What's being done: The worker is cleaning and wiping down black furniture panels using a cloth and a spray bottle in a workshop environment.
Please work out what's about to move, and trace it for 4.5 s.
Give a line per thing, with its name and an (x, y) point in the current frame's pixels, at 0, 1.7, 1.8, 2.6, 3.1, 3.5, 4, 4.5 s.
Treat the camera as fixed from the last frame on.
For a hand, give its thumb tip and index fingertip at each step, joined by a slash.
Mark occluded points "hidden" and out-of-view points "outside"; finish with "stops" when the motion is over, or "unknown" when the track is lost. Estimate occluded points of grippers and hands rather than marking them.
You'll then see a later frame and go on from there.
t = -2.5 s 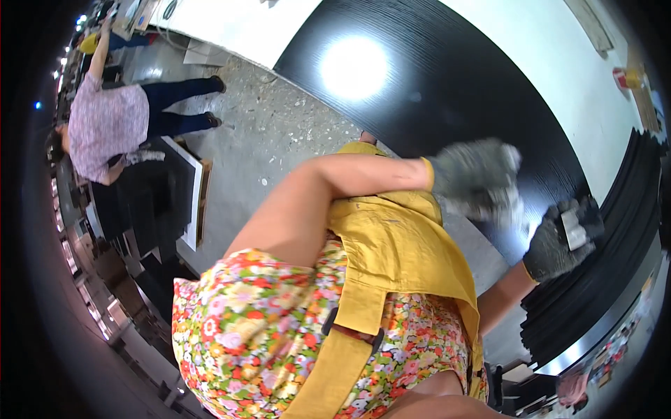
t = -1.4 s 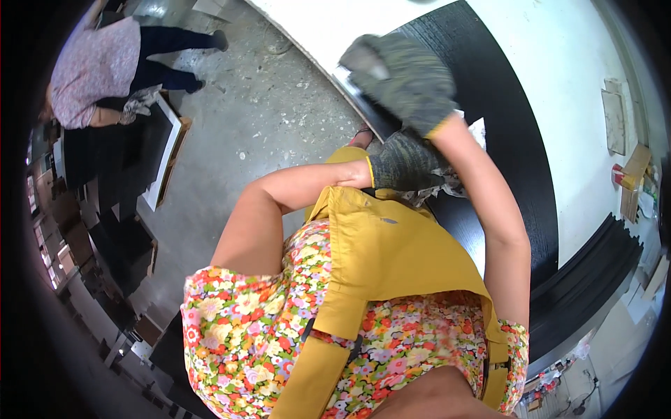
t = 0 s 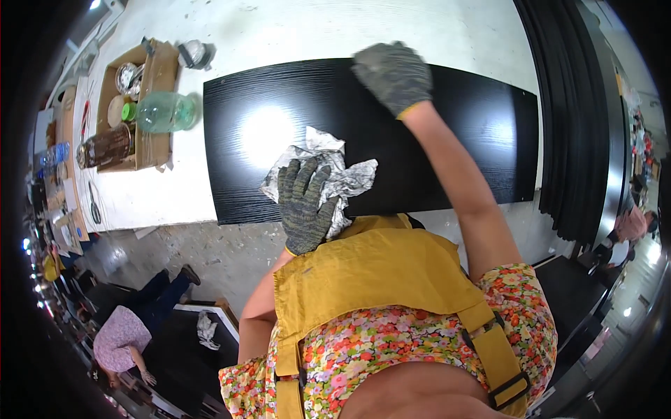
crumpled stained white cloth: (323, 178) (341, 113) (340, 113) (356, 109) (257, 112) (276, 111) (280, 128) (276, 139)
flat metal scraper: (362, 65) (506, 220) (508, 211) (388, 211) (384, 186) (368, 193) (215, 215) (372, 183)
left hand: (333, 195)/(327, 168) (341, 116)/(343, 89) (342, 116)/(344, 89) (343, 110)/(360, 91) (250, 119)/(256, 98) (268, 113)/(277, 96) (284, 111)/(292, 92) (269, 144)/(280, 124)
right hand: (364, 65)/(369, 61) (513, 230)/(513, 222) (511, 224)/(514, 217) (384, 222)/(398, 212) (366, 199)/(386, 189) (344, 193)/(356, 190) (221, 222)/(216, 204) (355, 188)/(370, 184)

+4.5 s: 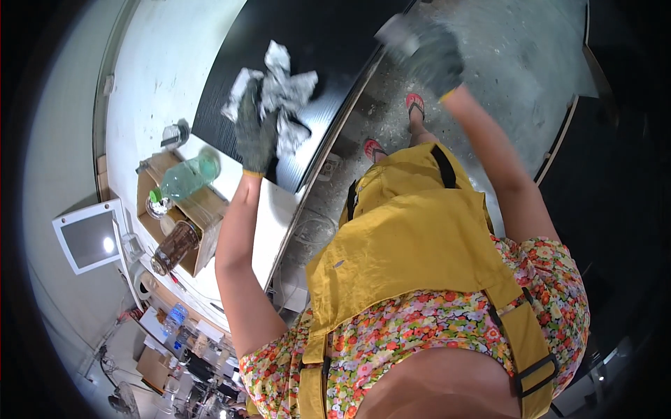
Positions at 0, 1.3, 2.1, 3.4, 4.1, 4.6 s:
crumpled stained white cloth: (276, 96) outside (301, 219) (242, 61) outside outside
flat metal scraper: (395, 34) (513, 87) (321, 23) (333, 17) outside outside
left hand: (277, 108)/(262, 82) outside (293, 220)/(289, 205) (234, 61)/(216, 59) outside outside
right hand: (390, 55)/(395, 36) (515, 81)/(516, 81) (324, 29)/(324, 7) (346, 18)/(341, 1) outside outside

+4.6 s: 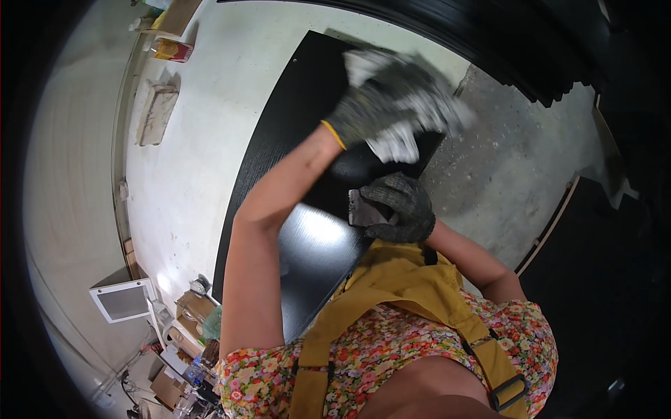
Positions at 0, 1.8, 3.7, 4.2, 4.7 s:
black wood-grain panel: (315, 183) (315, 183) (347, 212) (321, 235) (265, 225)
crumpled stained white cloth: (409, 110) (439, 142) (276, 338) (256, 365) (220, 355)
flat metal scraper: (364, 207) (525, 120) (370, 60) (365, 29) hidden
left hand: (409, 115)/(420, 79) (461, 159)/(473, 136) (272, 344)/(275, 335) (250, 371)/(251, 367) (219, 361)/(223, 363)
right hand: (370, 229)/(367, 191) (529, 134)/(523, 106) (349, 59)/(376, 37) (358, 12)/(352, 14) outside

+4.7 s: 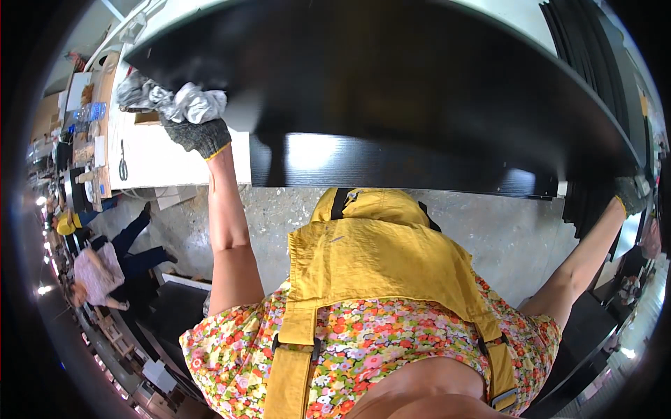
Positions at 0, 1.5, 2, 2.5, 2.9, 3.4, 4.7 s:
black wood-grain panel: (377, 73) (419, 135) stops
crumpled stained white cloth: (178, 101) (480, 261) (286, 69) (540, 174) (435, 149) (552, 148) (286, 224)
flat metal scraper: hidden (573, 186) (569, 178) (576, 198) (574, 195) (572, 212) (396, 112)
left hand: (165, 106)/(171, 112) (470, 251)/(491, 246) (286, 76)/(268, 54) (541, 180)/(559, 178) (423, 154)/(430, 129) (554, 139)/(568, 128) (264, 224)/(271, 204)
right hand: (633, 171)/(639, 172) (577, 183)/(582, 178) (574, 175)/(577, 168) (576, 194)/(583, 191) (581, 205)/(583, 190) (579, 228)/(585, 213) (427, 110)/(386, 101)

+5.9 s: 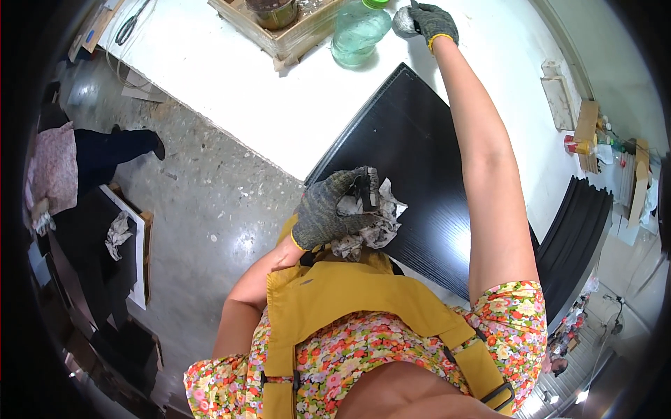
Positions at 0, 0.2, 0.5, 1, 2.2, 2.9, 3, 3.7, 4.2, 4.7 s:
crumpled stained white cloth: (375, 218) (376, 216) (368, 214) (369, 213) (369, 211) (369, 213) (367, 211) (368, 211) (335, 211) (252, 188)
flat metal scraper: (367, 190) (368, 189) (362, 186) (363, 183) (360, 180) (361, 180) (358, 180) (358, 179) (288, 160) (196, 165)
small dark pen-like tool: (415, 13) (427, 16) (428, 62) (413, 81) (411, 79) (410, 73) (403, 79) (401, 86) (360, 143) (388, 114)
left hand: (369, 218)/(361, 172) (371, 218)/(364, 170) (366, 214)/(359, 170) (364, 210)/(359, 168) (358, 206)/(353, 171) (360, 204)/(354, 169) (358, 205)/(352, 170) (358, 206)/(352, 169) (305, 193)/(299, 170) (231, 196)/(207, 180)
right hand: (408, 5)/(415, 9) (422, 12)/(429, 12) (436, 73)/(440, 64) (419, 91)/(421, 81) (413, 89)/(414, 77) (416, 84)/(417, 72) (411, 88)/(411, 75) (411, 94)/(411, 81) (376, 151)/(369, 135) (394, 131)/(389, 115)

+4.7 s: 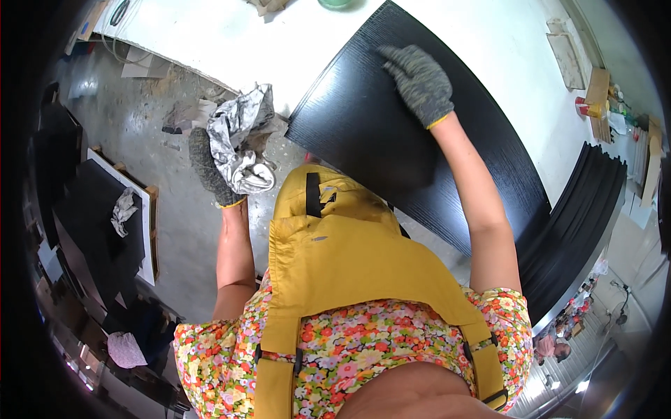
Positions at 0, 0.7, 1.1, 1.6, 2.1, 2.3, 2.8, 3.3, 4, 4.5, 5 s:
crumpled stained white cloth: (243, 136) (227, 121) (224, 116) (375, 73) (389, 74) (389, 78) (391, 92) (389, 93) (386, 92) (373, 97) (356, 91)
flat metal scraper: (187, 117) (171, 120) (168, 91) (361, 15) (369, 21) hidden hidden hidden hidden hidden (382, 98)
small dark pen-like tool: (380, 50) (326, 126) (331, 151) (396, 148) (366, 183) (442, 160) (351, 165) (331, 141) (323, 147) (339, 176) (376, 195)
left hand: (222, 145)/(198, 132) (206, 134)/(186, 121) (215, 133)/(207, 118) (365, 44)/(362, 31) (394, 35)/(387, 19) (403, 32)/(399, 12) (414, 40)/(410, 27) (416, 45)/(408, 22) (414, 59)/(408, 36) (410, 53)/(406, 27) (394, 47)/(399, 33)
right hand: (386, 66)/(381, 51) (362, 119)/(350, 108) (357, 149)/(361, 143) (417, 158)/(418, 153) (394, 187)/(396, 174) (420, 184)/(435, 173) (361, 187)/(358, 165) (347, 162)/(336, 141) (342, 163)/(328, 145) (357, 181)/(344, 172) (394, 200)/(386, 190)

